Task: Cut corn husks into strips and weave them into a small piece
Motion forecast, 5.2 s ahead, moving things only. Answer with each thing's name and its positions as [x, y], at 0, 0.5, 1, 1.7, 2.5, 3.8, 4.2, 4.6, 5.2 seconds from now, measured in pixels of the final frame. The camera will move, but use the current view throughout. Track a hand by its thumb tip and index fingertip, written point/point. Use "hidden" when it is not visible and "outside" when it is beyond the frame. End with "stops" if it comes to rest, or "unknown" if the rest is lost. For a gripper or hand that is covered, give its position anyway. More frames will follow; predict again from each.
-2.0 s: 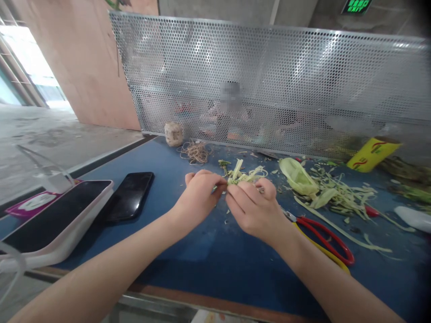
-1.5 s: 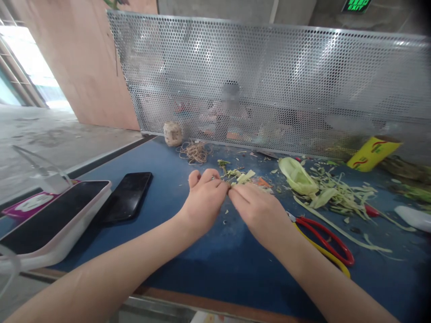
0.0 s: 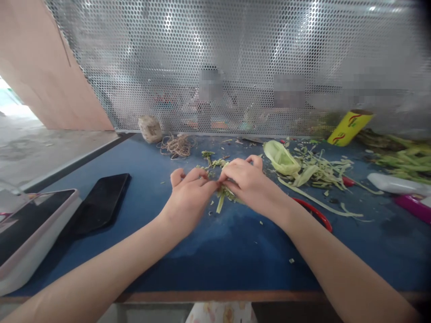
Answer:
woven corn husk piece: [224, 191] [221, 183] [219, 183] [224, 183] [220, 182] [222, 172] [221, 171] [222, 171] [221, 181]
left hand: [208, 188]/[216, 192] [209, 183]/[212, 175] [210, 190]/[216, 188] [213, 189]/[223, 185] [214, 185]/[221, 171] [214, 186]/[223, 191] [206, 189]/[217, 193] [213, 188]/[222, 190] [213, 184]/[223, 176]
right hand: [227, 178]/[224, 186] [232, 172]/[215, 169] [217, 185]/[207, 178] [220, 181]/[216, 183] [219, 178]/[217, 179] [217, 180]/[208, 180] [209, 187]/[202, 179] [216, 182]/[207, 181] [220, 174]/[217, 177]

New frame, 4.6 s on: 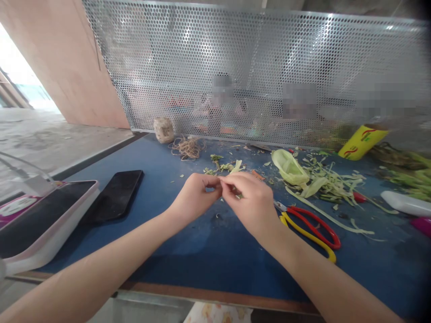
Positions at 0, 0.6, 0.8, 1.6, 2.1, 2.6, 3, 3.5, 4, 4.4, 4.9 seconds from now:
woven corn husk piece: [233, 174] [232, 184] [233, 184] [234, 185] [234, 186] [235, 183] [236, 185] stops
left hand: [224, 190]/[231, 192] [224, 186]/[234, 179] [226, 186]/[233, 182] [227, 190]/[235, 181] [228, 190]/[236, 183] [229, 189]/[235, 186] [230, 187]/[235, 186] [228, 188]/[236, 188] [231, 187]/[235, 188] [231, 186]/[236, 183] [229, 187]/[234, 190]
right hand: [228, 184]/[219, 183] [232, 178]/[228, 180] [233, 176]/[229, 178] [233, 180]/[232, 179] [233, 180]/[230, 174] [229, 188]/[223, 172] [230, 183]/[230, 185] [230, 184]/[216, 179] [229, 183]/[224, 187] [229, 183]/[229, 174] [232, 182]/[223, 182]

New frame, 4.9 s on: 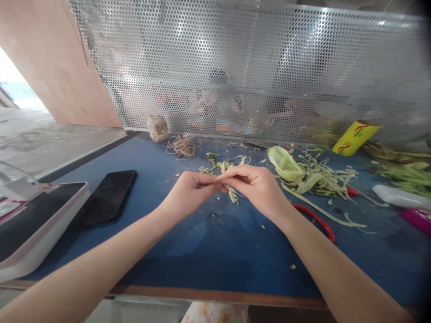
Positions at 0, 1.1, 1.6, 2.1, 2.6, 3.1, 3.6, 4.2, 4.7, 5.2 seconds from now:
woven corn husk piece: [230, 187] [229, 187] [230, 184] [228, 183] [228, 181] [226, 177] [226, 182] [229, 184] [227, 181] [227, 177]
left hand: [224, 186]/[229, 189] [226, 186]/[232, 178] [226, 186]/[232, 180] [224, 189]/[235, 183] [224, 189]/[234, 185] [225, 190]/[235, 178] [227, 189]/[220, 180] [229, 187]/[222, 185] [227, 187]/[233, 180] [225, 182]/[232, 177]
right hand: [226, 180]/[217, 181] [226, 185]/[222, 189] [233, 183]/[230, 183] [233, 191]/[228, 189] [235, 184]/[232, 191] [234, 183]/[224, 185] [232, 183]/[223, 186] [234, 184]/[228, 188] [235, 183]/[230, 189] [233, 186]/[231, 194]

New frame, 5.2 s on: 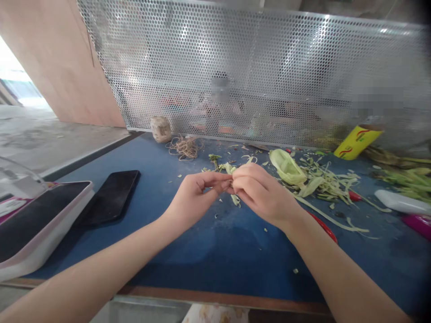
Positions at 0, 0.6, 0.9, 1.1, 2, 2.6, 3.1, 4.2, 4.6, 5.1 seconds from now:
woven corn husk piece: [232, 179] [235, 180] [234, 178] [234, 179] [237, 176] [237, 176] [238, 180] [243, 184] [242, 186] [242, 189]
left hand: [229, 184]/[237, 179] [232, 185]/[232, 166] [229, 189]/[231, 164] [229, 191]/[232, 165] [229, 193]/[220, 189] [232, 193]/[226, 190] [234, 193]/[224, 197] [235, 189]/[222, 191] [233, 183]/[221, 187] [233, 188]/[223, 194]
right hand: [237, 188]/[235, 196] [241, 176]/[233, 172] [242, 177]/[235, 177] [238, 177]/[236, 181] [237, 187]/[236, 197] [238, 190]/[237, 198] [245, 189]/[244, 200] [257, 194]/[259, 204] [257, 199]/[261, 214] [253, 195]/[251, 202]

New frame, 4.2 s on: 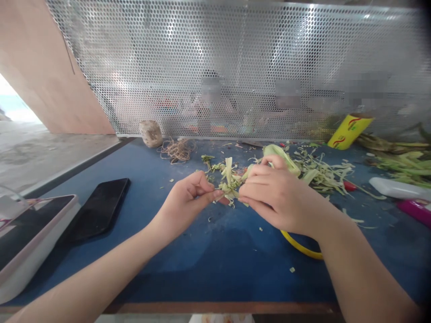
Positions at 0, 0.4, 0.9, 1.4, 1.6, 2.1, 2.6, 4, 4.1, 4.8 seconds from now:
woven corn husk piece: [231, 187] [231, 189] [230, 192] [231, 205] [231, 207] [232, 207] [233, 198] [227, 196] stops
left hand: [223, 193]/[209, 196] [220, 187]/[207, 192] [221, 191]/[210, 199] [229, 202]/[223, 200] [229, 202]/[220, 191] [224, 191]/[219, 192] [231, 203]/[221, 209] [217, 185]/[211, 200] [222, 188]/[216, 188] [225, 192]/[219, 172]
right hand: [246, 196]/[249, 206] [246, 201]/[251, 217] [240, 198]/[239, 205] [230, 207]/[231, 205] [231, 208]/[233, 209] [230, 202]/[235, 203] [233, 188]/[240, 192] [230, 195]/[232, 184] [231, 193]/[233, 183] [228, 188]/[230, 181]

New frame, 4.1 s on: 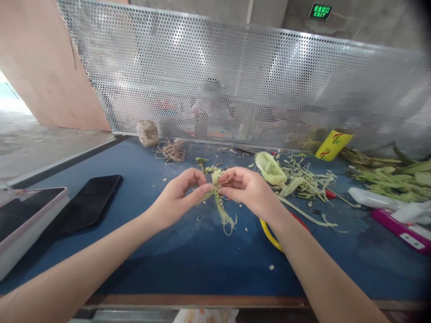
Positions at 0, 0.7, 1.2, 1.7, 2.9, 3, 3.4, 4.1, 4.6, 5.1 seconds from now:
woven corn husk piece: [218, 195] [217, 193] [211, 191] [210, 190] [213, 192] [211, 192] [212, 194] [212, 193] [202, 189] [210, 194]
left hand: [210, 188]/[205, 188] [213, 191]/[209, 173] [217, 193]/[201, 158] [214, 188]/[193, 160] [210, 185]/[193, 154] [210, 185]/[194, 154] [210, 185]/[201, 160] [206, 185]/[207, 188] [202, 180]/[201, 181] [207, 187]/[207, 187]
right hand: [219, 192]/[221, 184] [216, 188]/[219, 182] [216, 187]/[220, 184] [216, 186]/[224, 182] [219, 180]/[219, 180] [216, 183]/[218, 181] [213, 190]/[216, 184] [216, 192]/[218, 196] [214, 187]/[217, 203] [210, 191]/[209, 194]

